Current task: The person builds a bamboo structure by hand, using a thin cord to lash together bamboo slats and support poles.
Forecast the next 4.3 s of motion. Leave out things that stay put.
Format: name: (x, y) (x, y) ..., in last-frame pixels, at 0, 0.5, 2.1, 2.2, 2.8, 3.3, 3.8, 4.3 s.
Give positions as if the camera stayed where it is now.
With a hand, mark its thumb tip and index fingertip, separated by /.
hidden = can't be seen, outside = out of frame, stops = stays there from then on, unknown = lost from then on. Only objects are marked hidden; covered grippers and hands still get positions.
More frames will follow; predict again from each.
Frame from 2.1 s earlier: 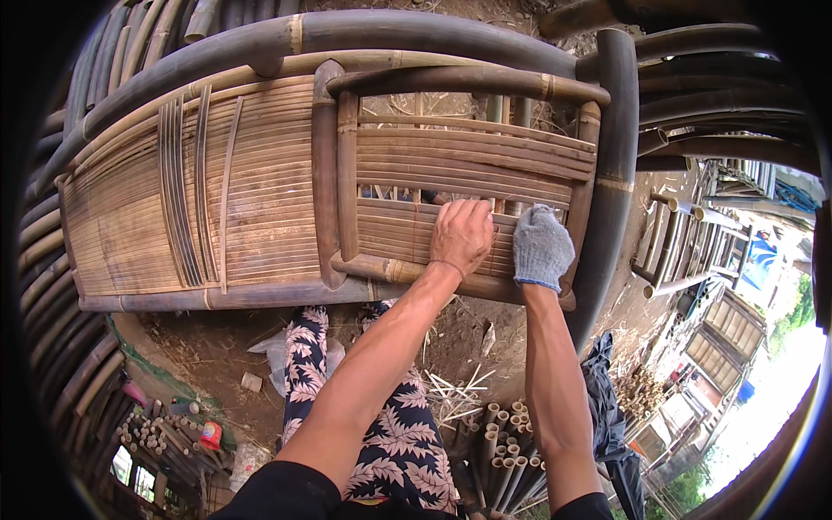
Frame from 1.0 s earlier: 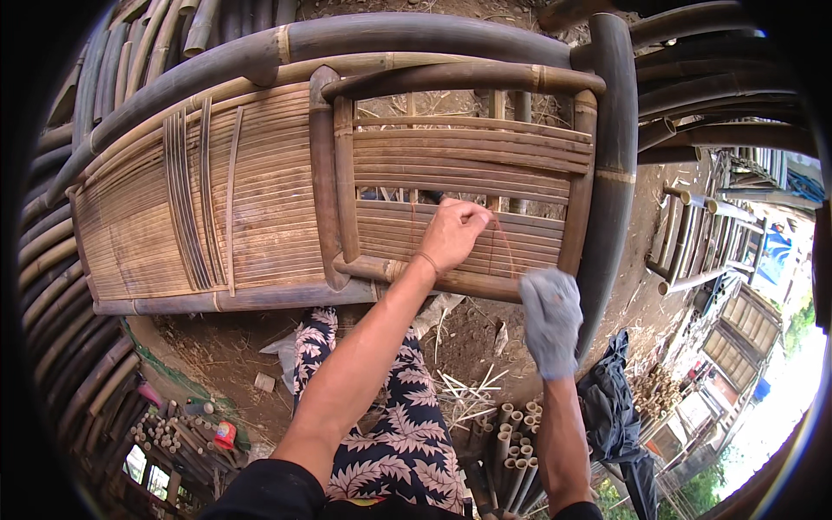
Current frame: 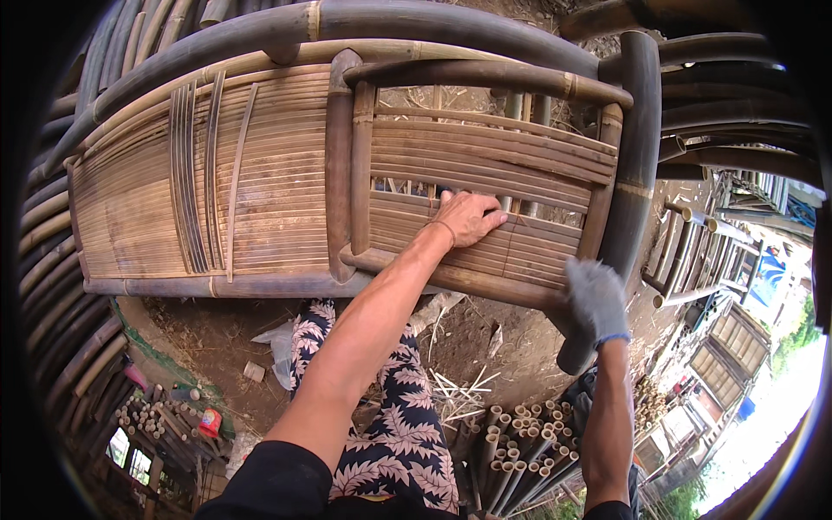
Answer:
thin reddish-brown cord: (510, 240) (529, 257) (620, 332) (619, 325) (553, 217) (534, 226) (512, 236) (516, 228)
left hand: (504, 218)/(495, 220) (504, 217)/(494, 206) (577, 306)/(578, 290) (570, 299)/(567, 287) (507, 242)/(493, 192) (506, 240)/(499, 211) (504, 239)/(498, 233) (504, 210)/(498, 205)
right hand: (573, 262)/(573, 288) (551, 305)/(553, 308) (698, 404)/(678, 400) (718, 391)/(696, 386) (612, 227)/(614, 236) (513, 230)/(522, 226) (526, 236)/(520, 203) (602, 311)/(592, 306)

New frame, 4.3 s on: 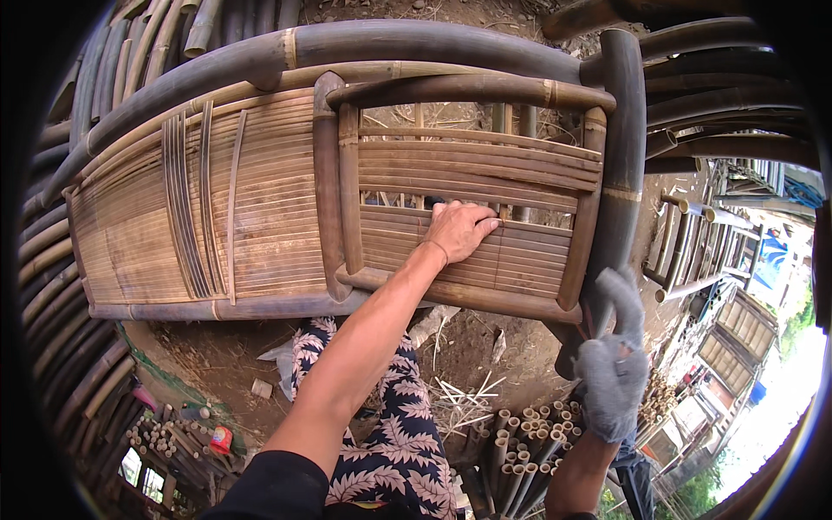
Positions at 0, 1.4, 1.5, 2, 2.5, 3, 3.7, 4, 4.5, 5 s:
thin reddish-brown cord: hidden (419, 237) (429, 259) (379, 310) (431, 222) (431, 216) (426, 254) (415, 201) (421, 230) (465, 233)
left hand: (495, 222)/(490, 217) (428, 269)/(420, 267) (441, 309)/(434, 308) (360, 320)/(362, 312) (418, 246)/(406, 204) (416, 225)/(410, 208) (418, 215)/(419, 202) (426, 214)/(428, 211) (429, 218)/(429, 215) (438, 214)/(432, 182)
right hand: (588, 326)/(581, 319) (493, 366)/(504, 356) (465, 319)/(467, 310) (420, 309)/(421, 293) (476, 208)/(481, 223) (446, 218)/(456, 223) (462, 330)/(480, 332) (487, 168)/(475, 171) (424, 257)/(427, 257) (510, 229)/(507, 233)

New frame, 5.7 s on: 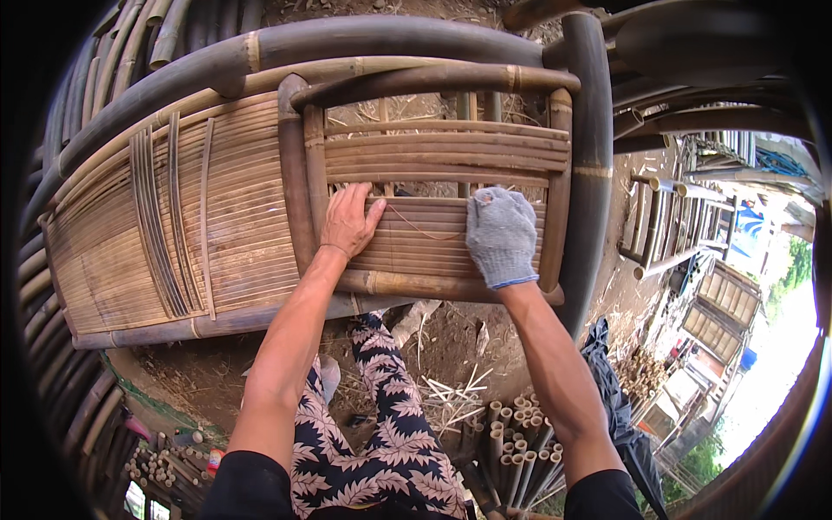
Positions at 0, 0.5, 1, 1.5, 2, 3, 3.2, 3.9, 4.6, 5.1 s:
thin reddish-brown cord: (475, 231) (475, 231) (475, 231) (475, 231) (475, 231) (475, 231) (475, 231) (475, 231) (463, 219) (453, 211)
thin reddish-brown cord: (422, 230) (430, 262) (403, 193) (388, 198) (373, 203) (360, 217) (399, 223) (414, 240) (377, 217) (377, 217)
left hand: (388, 201)/(377, 185) (488, 286)/(486, 253) (392, 214)/(376, 188) (402, 228)/(398, 202) (380, 230)/(386, 202) (401, 205)/(400, 208) (397, 204)/(394, 203) (490, 325)/(477, 323) (478, 240)/(463, 196) (451, 214)/(444, 212)
right hand: (481, 199)/(484, 204) (549, 249)/(542, 236) (473, 193)/(480, 201) (410, 216)/(415, 214) (397, 207)/(394, 180) (392, 268)/(396, 258) (432, 281)/(444, 281) (501, 308)/(495, 285) (496, 196)/(499, 203) (487, 212)/(477, 186)

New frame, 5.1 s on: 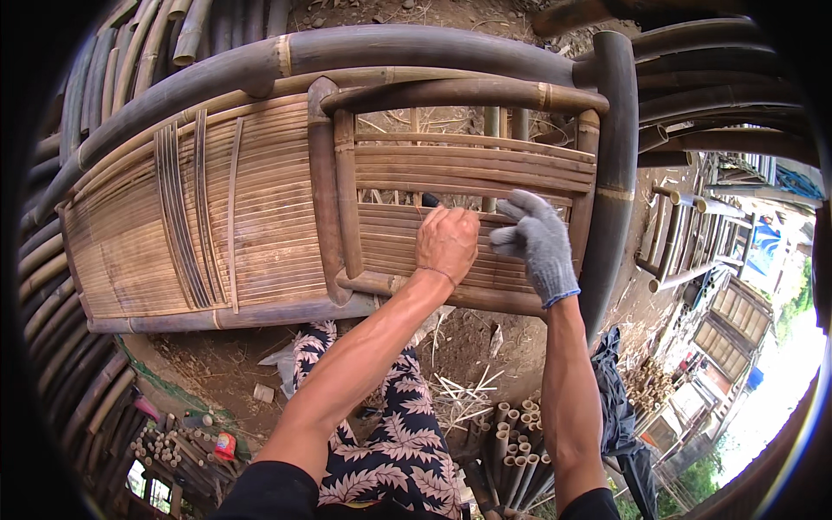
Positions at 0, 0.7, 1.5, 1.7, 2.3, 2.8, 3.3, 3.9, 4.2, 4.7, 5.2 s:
thin reddish-brown cord: (485, 227) (515, 239) (523, 252) (509, 250) (509, 250) (512, 237) (521, 228) (531, 218) (520, 214) (504, 207) (512, 220)
left hand: (482, 228)/(475, 225) (500, 222)/(492, 218) (493, 219)/(485, 208) (471, 228)/(460, 201) (468, 224)/(445, 189) (492, 206)/(488, 201) (472, 300)/(463, 294) (512, 237)/(493, 197) (507, 243)/(492, 204) (508, 226)/(496, 199) (495, 244)/(499, 210)
right hand: (516, 229)/(508, 202) (580, 271)/(569, 292) (529, 302)/(530, 287) (514, 363)/(516, 360) (556, 226)/(568, 200) (554, 245)/(553, 225) (507, 299)/(501, 275) (575, 208)/(577, 218) (520, 209)/(526, 212) (512, 222)/(520, 221) (528, 226)/(531, 197)

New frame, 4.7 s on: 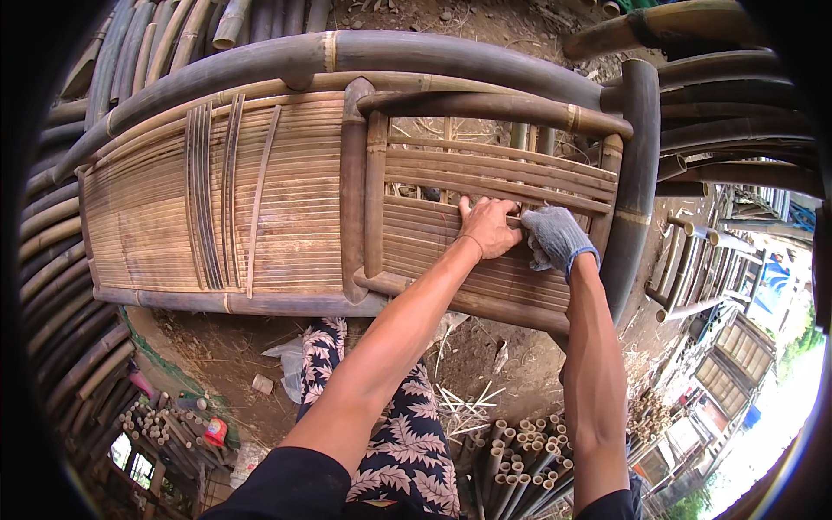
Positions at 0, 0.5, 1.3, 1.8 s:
thin reddish-brown cord: (516, 217) (524, 229) (538, 220) (526, 205)
left hand: (519, 236)/(509, 210) (505, 252)/(511, 219) (516, 225)/(510, 221) (515, 226)/(510, 216)
right hand: (523, 233)/(530, 233) (538, 236)/(543, 209) (562, 235)/(566, 250) (578, 217)/(562, 232)

